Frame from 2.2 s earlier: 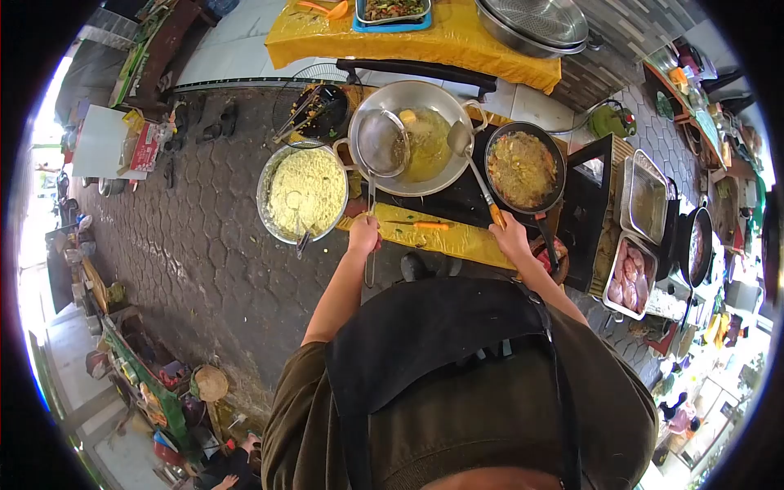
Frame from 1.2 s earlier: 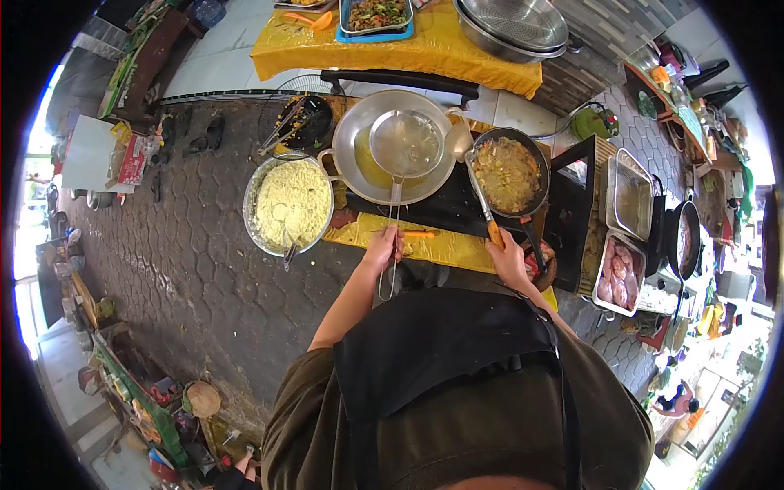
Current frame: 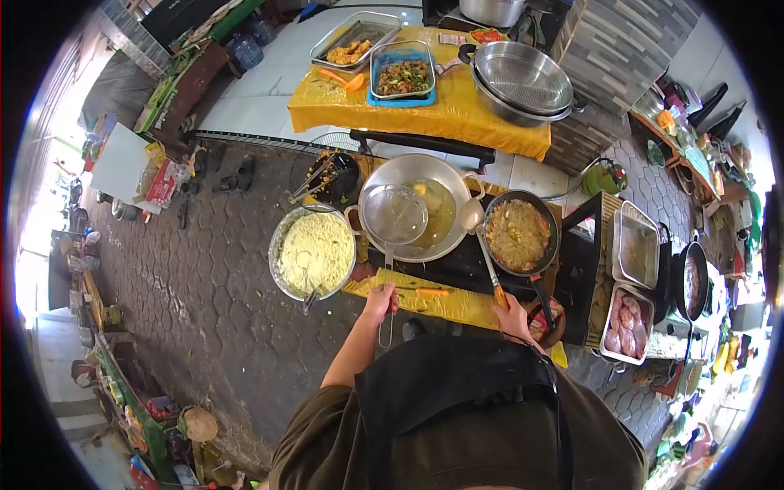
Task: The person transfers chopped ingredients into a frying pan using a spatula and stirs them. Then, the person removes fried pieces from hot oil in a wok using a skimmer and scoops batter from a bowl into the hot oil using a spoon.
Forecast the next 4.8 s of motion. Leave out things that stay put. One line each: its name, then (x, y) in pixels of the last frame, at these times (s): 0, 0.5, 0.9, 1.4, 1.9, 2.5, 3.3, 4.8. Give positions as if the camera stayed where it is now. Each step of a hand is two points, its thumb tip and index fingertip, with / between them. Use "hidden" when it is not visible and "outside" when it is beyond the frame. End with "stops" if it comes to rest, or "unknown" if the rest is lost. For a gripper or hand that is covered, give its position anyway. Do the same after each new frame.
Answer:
wire mesh skimmer: (394, 218) (399, 193) (409, 172) (406, 168) (405, 189) (407, 165) (413, 176) (383, 172)
metal spatula with orange handle: (484, 250) (556, 267) (542, 270) (560, 265) (545, 258) (534, 284) (528, 243) (509, 251)
left hand: (392, 281)/(395, 293) (385, 277)/(389, 284) (387, 272)/(393, 271) (384, 265)/(387, 261) (382, 274)/(386, 276) (376, 266)/(382, 268) (382, 274)/(387, 278) (329, 246)/(332, 253)
right hand: (496, 307)/(503, 295) (548, 311)/(558, 303) (538, 311)/(548, 302) (559, 302)/(568, 289) (550, 304)/(559, 291) (536, 319)/(537, 320) (527, 288)/(535, 281) (510, 270)/(503, 273)

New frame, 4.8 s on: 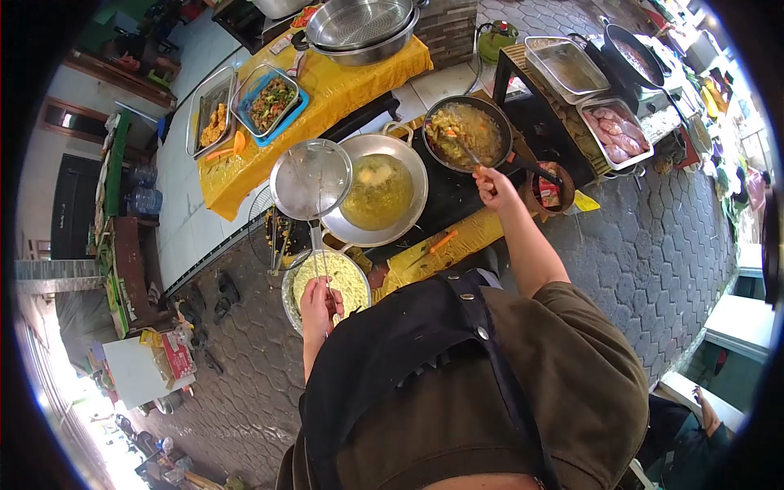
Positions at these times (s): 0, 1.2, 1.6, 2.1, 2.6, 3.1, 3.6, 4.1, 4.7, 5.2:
wire mesh skimmer: (311, 183) (325, 178) (320, 180) (316, 178) (320, 175) (319, 183) (319, 182) (324, 175) (299, 172) (319, 209)
metal spatula with orange handle: (469, 153) (506, 143) (495, 175) (475, 153) (464, 148) (456, 152) (477, 127) (493, 152) (481, 174) (490, 153)
left hand: (323, 279)/(331, 282) (333, 271)/(341, 276) (330, 275)/(339, 278) (326, 275)/(334, 278) (330, 271)/(338, 275) (332, 276)/(340, 279) (333, 277)/(341, 281) (336, 271)/(344, 273) (315, 273)/(325, 275) (335, 283)/(341, 284)
right hand: (484, 168)/(480, 175) (524, 182)/(526, 170) (505, 205)/(509, 205) (482, 186)/(484, 178) (479, 185)/(484, 175) (475, 184)/(477, 178) (493, 153)/(495, 146) (539, 167)/(537, 165) (502, 207)/(499, 193) (506, 196)/(512, 177)

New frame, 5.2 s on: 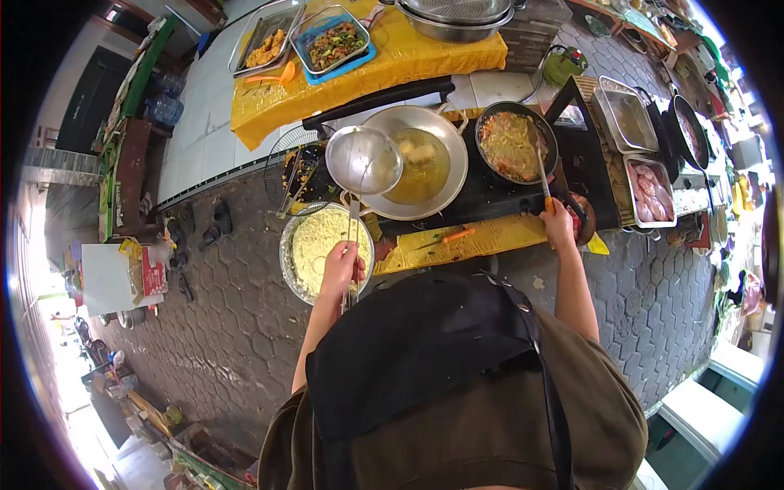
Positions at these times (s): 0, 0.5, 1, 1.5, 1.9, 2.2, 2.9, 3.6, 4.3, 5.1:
wire mesh skimmer: (363, 164) (374, 172) (410, 172) (419, 159) (408, 157) (397, 150) (359, 166) (405, 167) (419, 146) (389, 132)
metal spatula with orange handle: (541, 169) (544, 180) (540, 196) (521, 195) (522, 190) (514, 189) (528, 198) (532, 199) (545, 186) (545, 166)
small square fried piece: (405, 147) (405, 147) (405, 147) (428, 131) (422, 128) (405, 128) (361, 148) (408, 155) (423, 131) (391, 112)
long rectangular fried piece: (420, 153) (420, 153) (420, 153) (434, 144) (425, 143) (413, 143) (368, 166) (418, 169) (436, 145) (408, 128)
left hand: (356, 245)/(360, 248) (373, 234)/(374, 239) (406, 233)/(408, 241) (403, 222)/(407, 226) (385, 233)/(390, 235) (377, 235)/(384, 237) (350, 238)/(354, 242) (400, 232)/(402, 241) (407, 225)/(411, 230) (377, 243)/(377, 239)
right hand: (543, 215)/(554, 199) (541, 234)/(549, 220) (539, 257)/(547, 239) (524, 257)/(532, 239) (524, 251)/(530, 232) (520, 250)/(527, 231) (528, 257)/(537, 239) (536, 263)/(545, 245) (549, 238)/(555, 223) (547, 198)/(553, 191)

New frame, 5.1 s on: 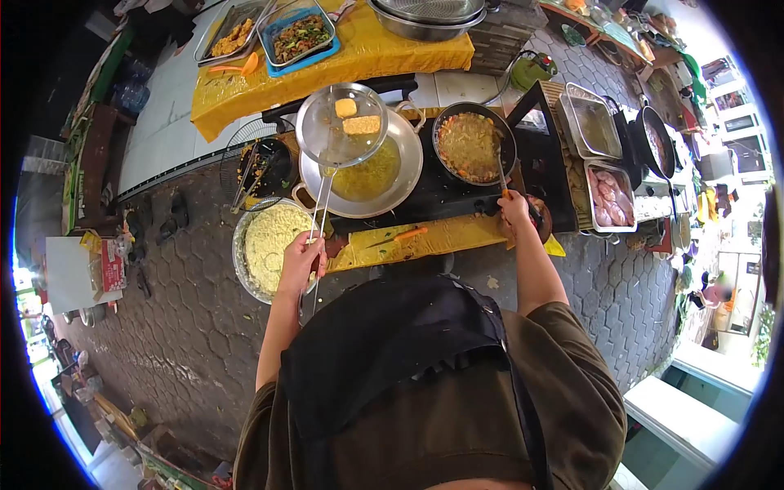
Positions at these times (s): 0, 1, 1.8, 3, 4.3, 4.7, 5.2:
wire mesh skimmer: (341, 129) (333, 120) (348, 119) (341, 116) (234, 166) (247, 163) (232, 167)
metal spatula with orange handle: (501, 168) (496, 156) (493, 168) (494, 171) (495, 161) (497, 172) (506, 185)
small square fried piece: (345, 108) (336, 96) (356, 97) (347, 91) (231, 152) (243, 150) (231, 151)
long rectangular fried piece: (361, 125) (353, 114) (370, 116) (364, 110) (246, 155) (258, 153) (244, 160)
left hand: (323, 241)/(324, 237) (324, 241)/(326, 237) (328, 240)/(331, 236) (326, 244)/(330, 239) (246, 220)/(247, 226) (254, 218)/(255, 222) (240, 227)/(241, 229)
right hand: (501, 200)/(508, 192) (524, 181)/(522, 178) (508, 209)/(512, 192) (510, 210)/(511, 197) (505, 194)/(510, 178) (499, 199)/(500, 196) (505, 212)/(503, 212)

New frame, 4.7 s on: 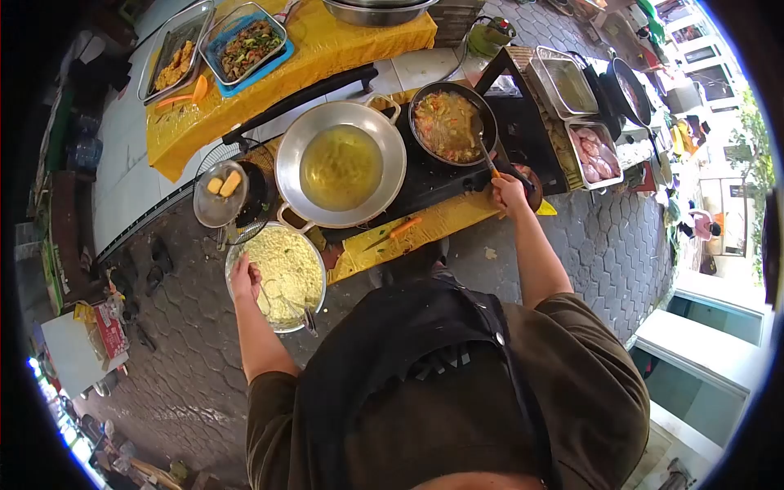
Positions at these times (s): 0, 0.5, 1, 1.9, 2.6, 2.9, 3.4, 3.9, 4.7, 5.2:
wire mesh skimmer: (222, 197) (208, 206) (213, 209) (221, 203) stops
metal spatula with orange handle: (485, 151) (496, 162) (470, 159) (477, 137) (478, 149) (478, 149) (478, 149) (478, 149) (486, 154) (463, 123)
long rectangular fried piece: (230, 184) (218, 194) (220, 195) (226, 189) stops
left hand: (245, 255)/(247, 259) (233, 269)/(235, 270) (237, 265)/(240, 268) (245, 272)/(236, 269) (269, 276)/(250, 273) (270, 283)/(253, 279) (250, 294)/(236, 292) (230, 310)/(223, 300) (310, 338)/(300, 327) (303, 326)/(294, 317)
right hand: (496, 180)/(495, 176) (503, 192)/(500, 191) (475, 188)/(476, 186) (490, 186)/(496, 167) (466, 203)/(471, 193) (468, 188)/(467, 194) (474, 186)/(474, 190) (467, 204)/(468, 205) (510, 186)/(509, 174) (486, 147)/(486, 144)

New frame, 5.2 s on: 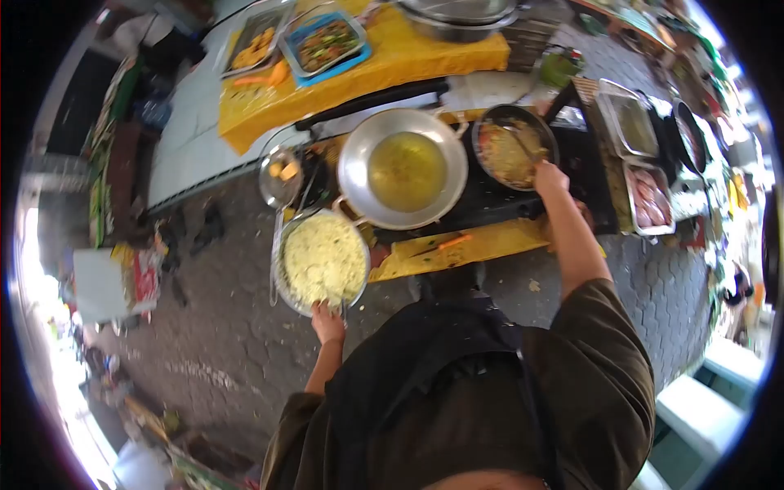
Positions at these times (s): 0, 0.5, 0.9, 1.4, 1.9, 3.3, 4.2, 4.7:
wire mesh skimmer: (281, 181) (281, 181) (281, 181) (281, 179) (253, 179) (247, 171) (344, 83) (479, 98)
metal spatula with orange handle: (524, 147) (558, 174) (538, 177) (531, 176) (527, 175) (534, 185) (539, 189) (518, 166)
small square fried piece: (276, 169) (276, 169) (276, 169) (276, 169) (245, 168) hidden hidden hidden
long rectangular fried piece: (289, 171) (289, 171) (289, 171) (289, 171) (261, 172) hidden hidden hidden
left hand: (335, 312)/(329, 302) (291, 299)/(274, 289) (277, 281)/(259, 272) (286, 267)/(284, 269) (259, 271)/(254, 274) (286, 275)/(283, 269) (389, 260)/(387, 261) (469, 235)/(466, 234)
right hand: (543, 174)/(543, 170) (565, 207)/(571, 204) (543, 213)/(547, 215) (535, 223)/(544, 218) (533, 221)/(542, 215) (532, 228)/(535, 229) (549, 220)/(550, 225) (537, 203)/(540, 201)

